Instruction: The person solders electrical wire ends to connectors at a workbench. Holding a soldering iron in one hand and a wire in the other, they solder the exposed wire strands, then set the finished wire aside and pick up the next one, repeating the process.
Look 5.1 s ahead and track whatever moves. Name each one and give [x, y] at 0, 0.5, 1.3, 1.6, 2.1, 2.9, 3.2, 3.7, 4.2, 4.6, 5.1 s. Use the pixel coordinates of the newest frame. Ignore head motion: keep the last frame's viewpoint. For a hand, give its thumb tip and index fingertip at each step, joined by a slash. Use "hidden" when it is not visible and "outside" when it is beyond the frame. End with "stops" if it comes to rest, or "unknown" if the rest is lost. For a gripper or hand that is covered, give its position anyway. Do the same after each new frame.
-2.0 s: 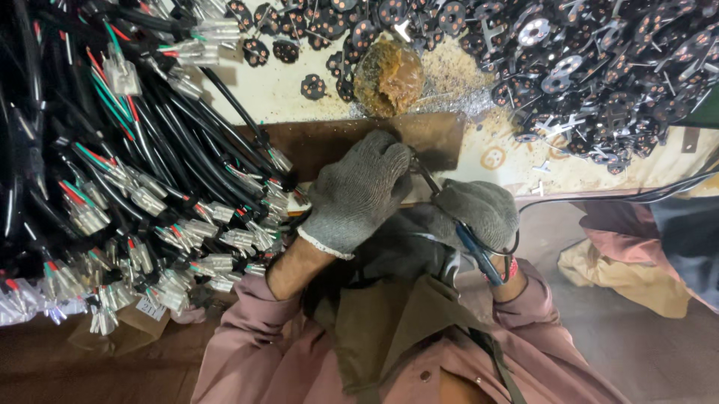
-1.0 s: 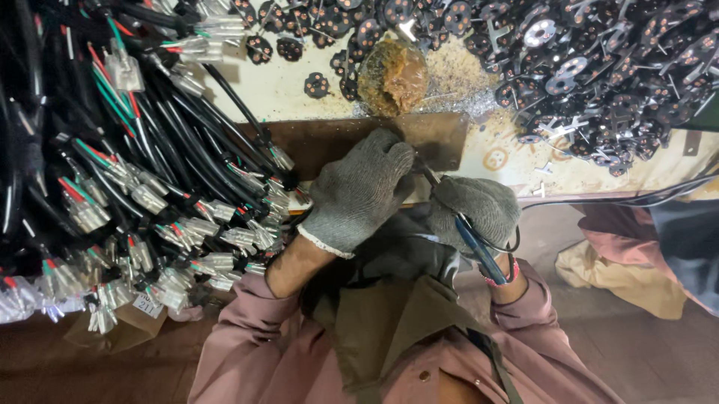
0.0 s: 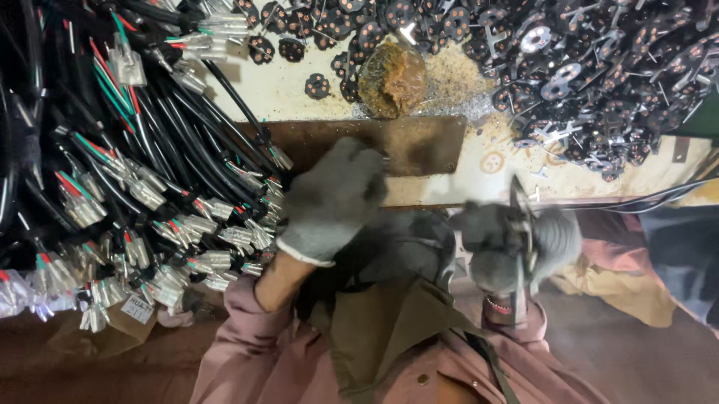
blue-handled soldering iron: [521, 241] [479, 207] [424, 206] [504, 241] [457, 190] [528, 164] [522, 168] [457, 216] [477, 198] [474, 203] [476, 220]
black cable with red and green wires: hidden hidden hidden hidden hidden hidden hidden hidden [405, 191] [399, 195] [407, 213]
left hand: [384, 172]/[381, 162] [377, 170]/[379, 157] [381, 163]/[376, 158] [395, 178]/[391, 164] [404, 195]/[399, 159] [349, 162]/[336, 132] [283, 152]/[276, 131] [407, 241]/[404, 213] [388, 205]/[390, 195] [381, 207]/[387, 189] [395, 214]/[397, 208]
right hand: [473, 211]/[486, 203] [460, 151]/[468, 149] [431, 179]/[437, 151] [482, 195]/[486, 175] [430, 171]/[445, 154] [495, 143]/[487, 137] [496, 147]/[492, 130] [431, 207]/[438, 193] [423, 198]/[426, 174] [419, 199]/[424, 185] [415, 213]/[422, 194]

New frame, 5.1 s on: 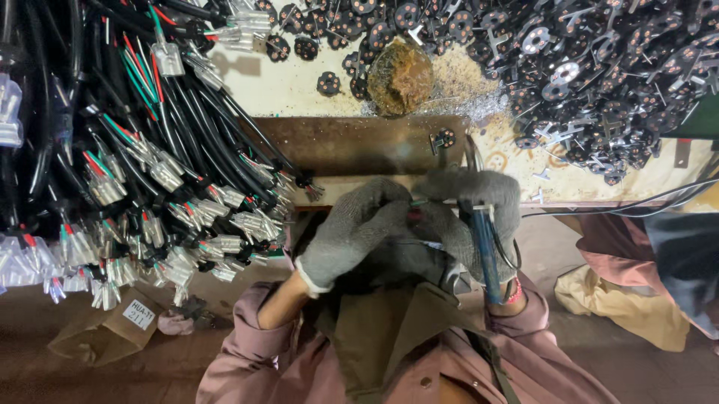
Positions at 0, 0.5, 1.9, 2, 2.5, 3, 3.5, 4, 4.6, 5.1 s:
blue-handled soldering iron: [480, 215] [488, 202] [469, 195] [495, 202] [467, 223] [457, 229] [462, 228] [463, 227] [461, 223] [467, 233]
round black connector with metal tab: [444, 139] [444, 139] [413, 146] stops
black cable with red and green wires: [412, 209] [425, 205] [402, 160] [403, 158] [409, 157] stops
left hand: [400, 210]/[403, 205] [417, 213]/[417, 211] [398, 168]/[393, 161] [402, 167]/[396, 164] [407, 167]/[405, 155] [409, 178]/[413, 156] [411, 173]/[409, 159] [412, 178]/[408, 163] [413, 173]/[408, 161] [413, 183]/[409, 161]
right hand: [420, 209]/[428, 189] [438, 202]/[472, 184] [416, 182]/[443, 152] [465, 182]/[467, 158] [437, 217]/[444, 197] [436, 216]/[441, 196] [437, 212]/[444, 193] [436, 219]/[444, 195] [433, 202]/[444, 189] [441, 204]/[450, 197]

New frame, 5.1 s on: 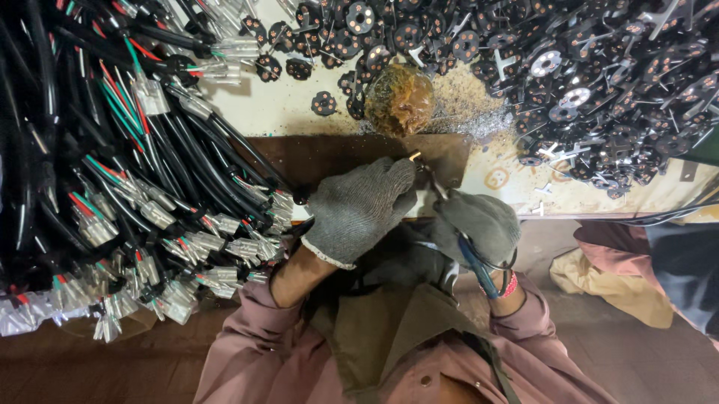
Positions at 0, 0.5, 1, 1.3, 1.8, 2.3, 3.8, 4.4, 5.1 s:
blue-handled soldering iron: [465, 245] [520, 240] [496, 241] [453, 206] [426, 236] [482, 211] [504, 204] [460, 218] [463, 214]
black cable with red and green wires: [412, 169] [399, 181] [401, 179] [399, 185] [398, 177] [399, 195] [382, 108] [417, 210] [419, 174]
left hand: [412, 197]/[408, 176] [400, 192]/[400, 179] [405, 189]/[397, 186] [408, 194]/[396, 187] [410, 184]/[396, 177] [404, 205]/[391, 185] [371, 102]/[361, 100] [409, 218]/[408, 204] [411, 183]/[410, 168]
right hand: [440, 213]/[450, 207] [516, 210]/[505, 204] [498, 205]/[483, 202] [424, 184]/[447, 171] [415, 208]/[413, 225] [424, 196]/[434, 193] [453, 177]/[491, 174] [432, 201]/[452, 179] [426, 184]/[455, 170]

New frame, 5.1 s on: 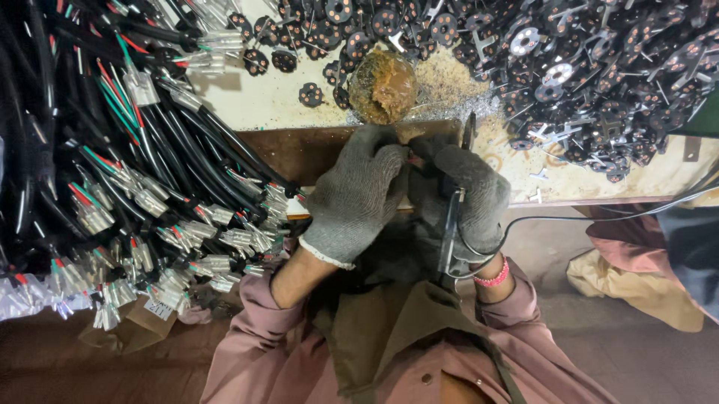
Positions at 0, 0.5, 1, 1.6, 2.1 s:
blue-handled soldering iron: [456, 200] [469, 197] [458, 226] [458, 225] [463, 221]
right hand: [418, 172]/[445, 155] [427, 192]/[438, 169] [438, 210]/[445, 194] [430, 210]/[443, 192] [439, 213]/[452, 186]

